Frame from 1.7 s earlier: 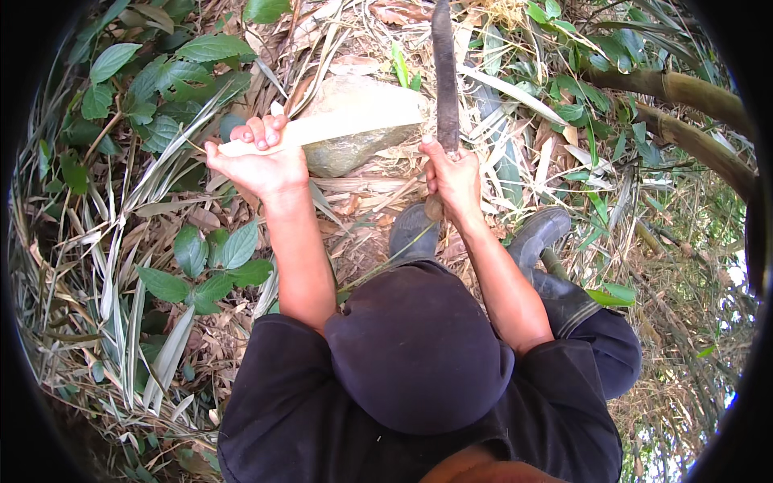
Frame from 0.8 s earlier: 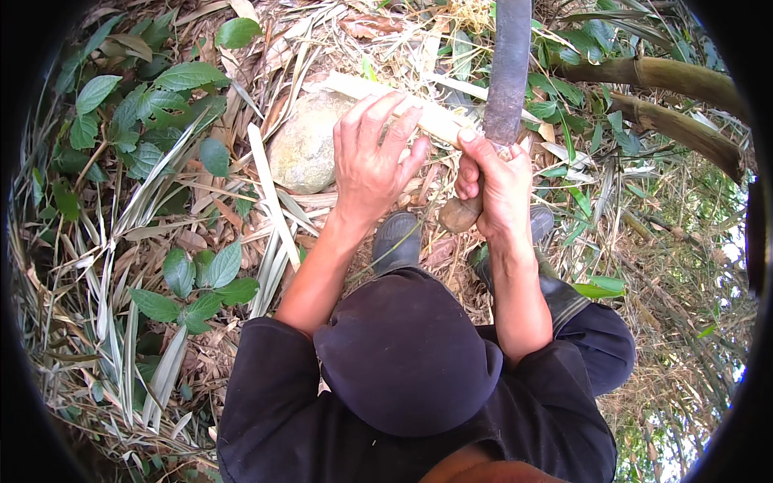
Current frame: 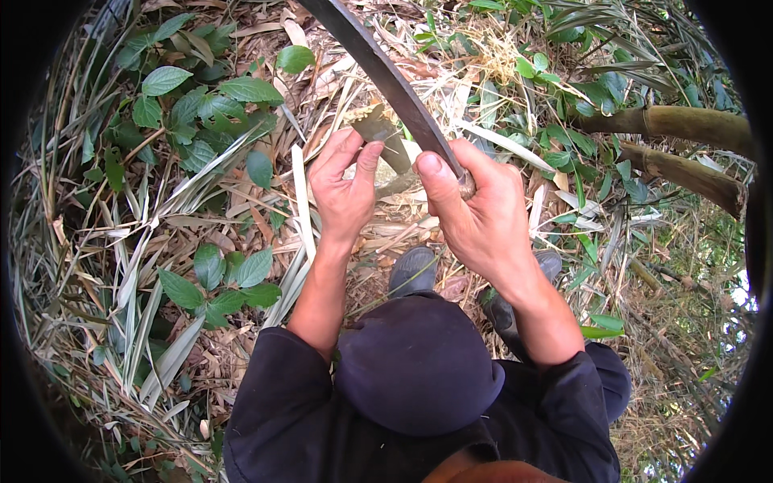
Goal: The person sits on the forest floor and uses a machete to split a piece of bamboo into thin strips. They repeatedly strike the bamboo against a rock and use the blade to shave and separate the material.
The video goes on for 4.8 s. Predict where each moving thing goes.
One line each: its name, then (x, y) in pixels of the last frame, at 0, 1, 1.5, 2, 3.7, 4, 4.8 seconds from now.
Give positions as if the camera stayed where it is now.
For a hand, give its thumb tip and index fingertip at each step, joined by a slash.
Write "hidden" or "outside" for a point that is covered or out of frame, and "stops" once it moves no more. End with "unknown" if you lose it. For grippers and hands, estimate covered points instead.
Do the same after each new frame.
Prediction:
machete with wooden handle: (389, 82) (386, 86) (429, 81) (432, 74) (385, 126) (401, 145) (374, 157)
flat bamboo strip with green skin: (382, 133) (394, 129) (410, 124) (410, 130) hidden hidden (418, 192)
left hand: (380, 145)/(373, 131) (397, 149)/(391, 130) (410, 143)/(406, 126) (404, 147)/(399, 129) outside outside (420, 237)/(419, 223)
right hand: (416, 162)/(424, 168) (428, 169)/(445, 178) (442, 165)/(445, 171) (459, 159)/(461, 170) (435, 203)/(445, 212) (438, 216)/(450, 223) (429, 241)/(442, 239)

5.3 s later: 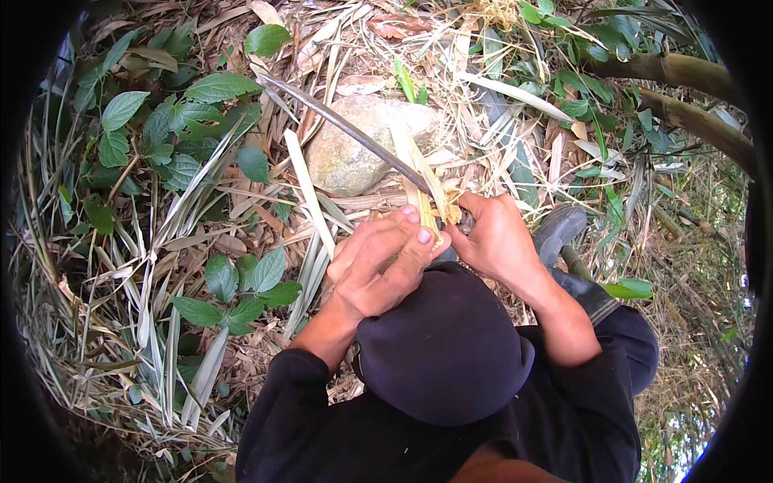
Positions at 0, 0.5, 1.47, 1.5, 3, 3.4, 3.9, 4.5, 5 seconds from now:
machete with wooden handle: (360, 136) (363, 133) (374, 120) (373, 120) (425, 146) (422, 147) (442, 170) (451, 163) (420, 138)
flat bamboo strip with green skin: (413, 184) (418, 184) (420, 173) (418, 171) (375, 156) (349, 145) (341, 144) (351, 145) (392, 146)
thin pale bamboo sliver: (426, 173) (442, 177) (470, 145) (471, 144) (513, 107) (467, 101) (393, 65) (434, 73) (470, 77)
left hand: (439, 241)/(430, 232) (442, 238)/(430, 228) (435, 228)/(428, 217) (434, 230)/(426, 219) (330, 197)/(300, 189) (274, 168)/(261, 171) (268, 158)/(251, 158) (282, 165)/(260, 164) (347, 174)/(321, 157)
right hand: (449, 222)/(455, 213) (450, 221)/(457, 207) (444, 202)/(455, 203) (443, 203)/(453, 206) (450, 187)/(455, 188) (468, 201)/(472, 201) (485, 210)/(491, 203) (502, 202)/(509, 197) (475, 177)/(490, 175)

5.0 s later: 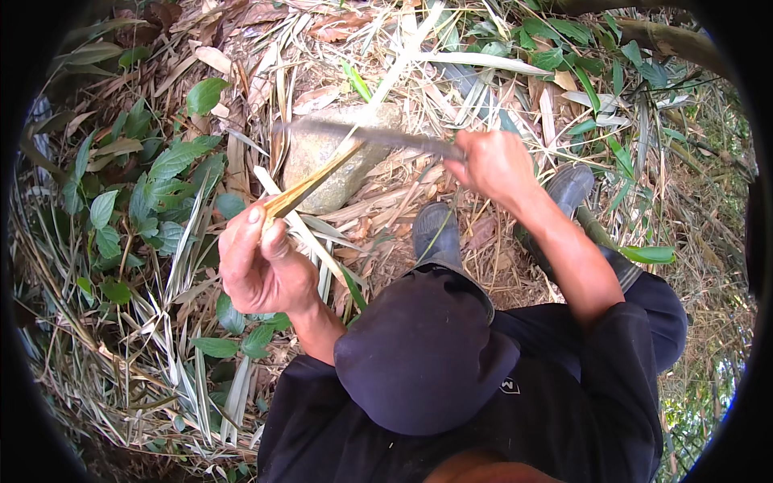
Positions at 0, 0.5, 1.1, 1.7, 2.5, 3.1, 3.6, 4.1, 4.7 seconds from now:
machete with wooden handle: (384, 138) (515, 11) (299, 245) (324, 270) (332, 217) (354, 141) (374, 103) (284, 273) (306, 242)
flat bamboo strip with green skin: (313, 181) (314, 191) (349, 203) (370, 215) (366, 223) (367, 224) (346, 213) (338, 203) (336, 239)
thin pale bamboo sliver: (399, 66) (475, 12) outside stops
left hand: (276, 224)/(248, 216) (278, 232)/(257, 226) (341, 263)/(315, 263) (379, 285)/(363, 287) (382, 293)/(361, 289) (382, 292)/(361, 287) (352, 285)/(323, 286) (322, 277)/(306, 280) (314, 302)/(289, 315)
right hand: (451, 163)/(468, 157) (515, 39)/(525, 52) (420, 244)/(427, 232) (433, 251)/(441, 234) (420, 225)/(429, 213) (418, 174)/(425, 170) (417, 155)/(426, 158) (386, 249)/(393, 237) (410, 242)/(415, 228)

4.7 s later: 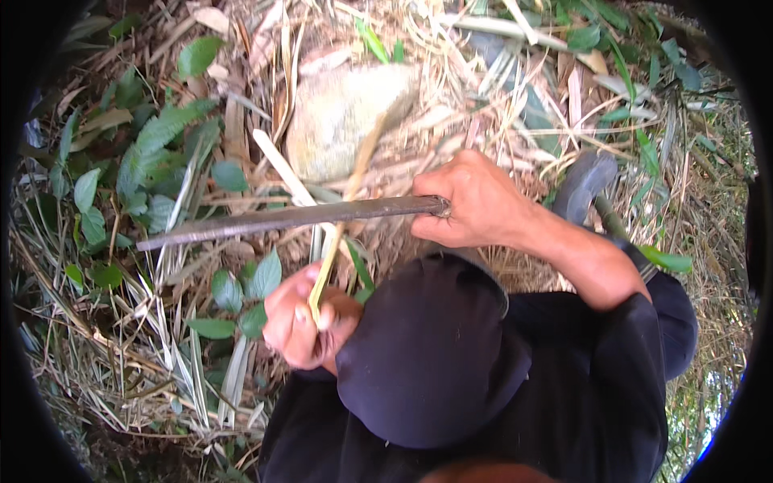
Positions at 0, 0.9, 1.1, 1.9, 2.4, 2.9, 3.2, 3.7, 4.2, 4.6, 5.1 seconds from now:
machete with wooden handle: (308, 215) (339, 145) (315, 168) (342, 138) (399, 107) (325, 208) (319, 229) (331, 171) (336, 139) (317, 190) (324, 143)
flat bamboo strip with green skin: (342, 217) (348, 194) (347, 196) (351, 192) (365, 200) (369, 192) (368, 196) (363, 199) (353, 190) (349, 199) (330, 199)
left hand: (314, 289)/(285, 309) (337, 292)/(307, 290) (338, 282)/(313, 286) (360, 287)/(329, 279) (385, 285)/(364, 273) (396, 295)/(385, 286) (397, 286)/(381, 287) (378, 280)/(365, 282) (355, 283)/(345, 271) (352, 289)/(339, 284) (314, 305)/(300, 276)
right hand: (425, 220)/(432, 204) (427, 188)/(441, 179) (416, 185)/(427, 174) (436, 161)/(444, 152) (443, 141)/(451, 135) (426, 203)/(439, 195) (427, 218)/(439, 204) (426, 189)/(434, 178) (424, 175)/(433, 169) (415, 184)/(426, 172) (416, 166)/(430, 162)

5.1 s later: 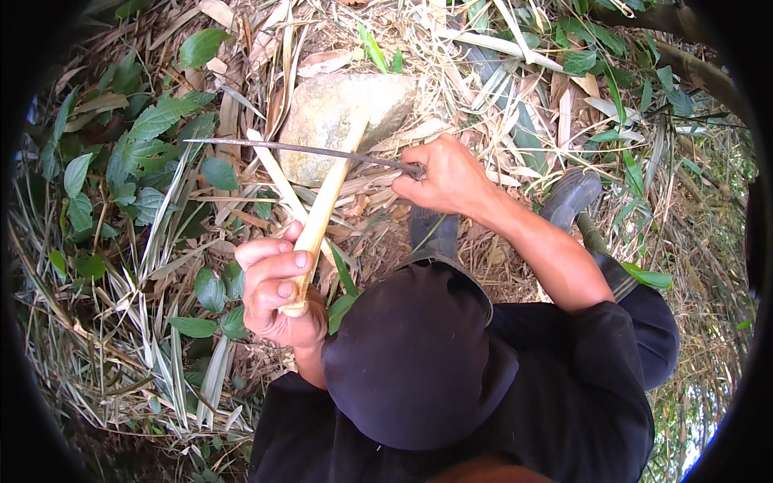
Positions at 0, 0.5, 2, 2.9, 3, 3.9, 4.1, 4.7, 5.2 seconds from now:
machete with wooden handle: (316, 151) (312, 160) (386, 75) (409, 88) (400, 95) (321, 142) (304, 165) (276, 198) (306, 154)
flat bamboo strip with green skin: (324, 208) (334, 208) (263, 144) (405, 133) (397, 141) (317, 192) (316, 193) (320, 202) (341, 207)
left hand: (305, 312)/(290, 283) (311, 285)/(312, 287) (181, 169)/(157, 157) (421, 210)/(433, 199) (419, 208)/(431, 200) (255, 260)/(235, 269) (257, 259)/(238, 265) (276, 280)/(253, 286) (313, 282)/(287, 288)
right hand: (405, 179)/(419, 176) (404, 183)/(413, 174) (412, 149)/(420, 150) (414, 157)/(425, 173) (408, 160)/(417, 183) (405, 190)/(417, 188) (398, 199)/(409, 193) (378, 211)/(394, 203) (405, 194)/(418, 196)

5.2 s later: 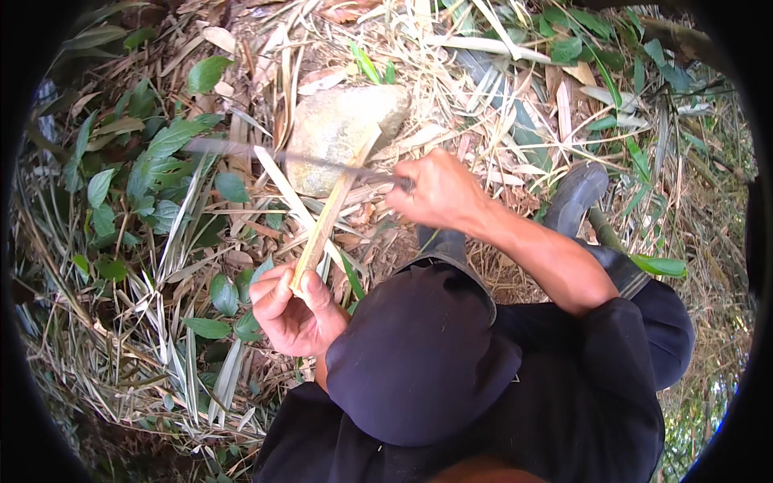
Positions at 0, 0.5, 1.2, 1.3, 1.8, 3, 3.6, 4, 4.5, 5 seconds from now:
machete with wooden handle: (308, 159) (352, 115) (367, 103) (385, 79) (452, 52) (485, 29) (445, 55) (400, 60) (384, 79) (357, 70)
flat bamboo strip with green skin: (333, 203) (343, 199) (311, 178) (319, 163) (365, 161) (383, 165) (363, 169) (361, 169) (356, 147) (361, 151)
left hand: (309, 272)/(285, 278) (328, 263)/(299, 267) (243, 237)/(239, 229) (241, 220)/(238, 214) (283, 211)/(283, 199) (309, 220)/(287, 204) (294, 222)/(287, 213) (322, 218)/(302, 193) (346, 176)/(342, 185) (356, 178)/(348, 181)
right hand: (403, 192)/(418, 194) (408, 145)/(420, 141) (418, 146)/(426, 152) (410, 137)/(426, 148) (442, 121)/(443, 123) (494, 95)/(481, 98) (449, 108)/(455, 114) (419, 117)/(422, 119) (449, 128)/(457, 127) (433, 129)/(440, 129)

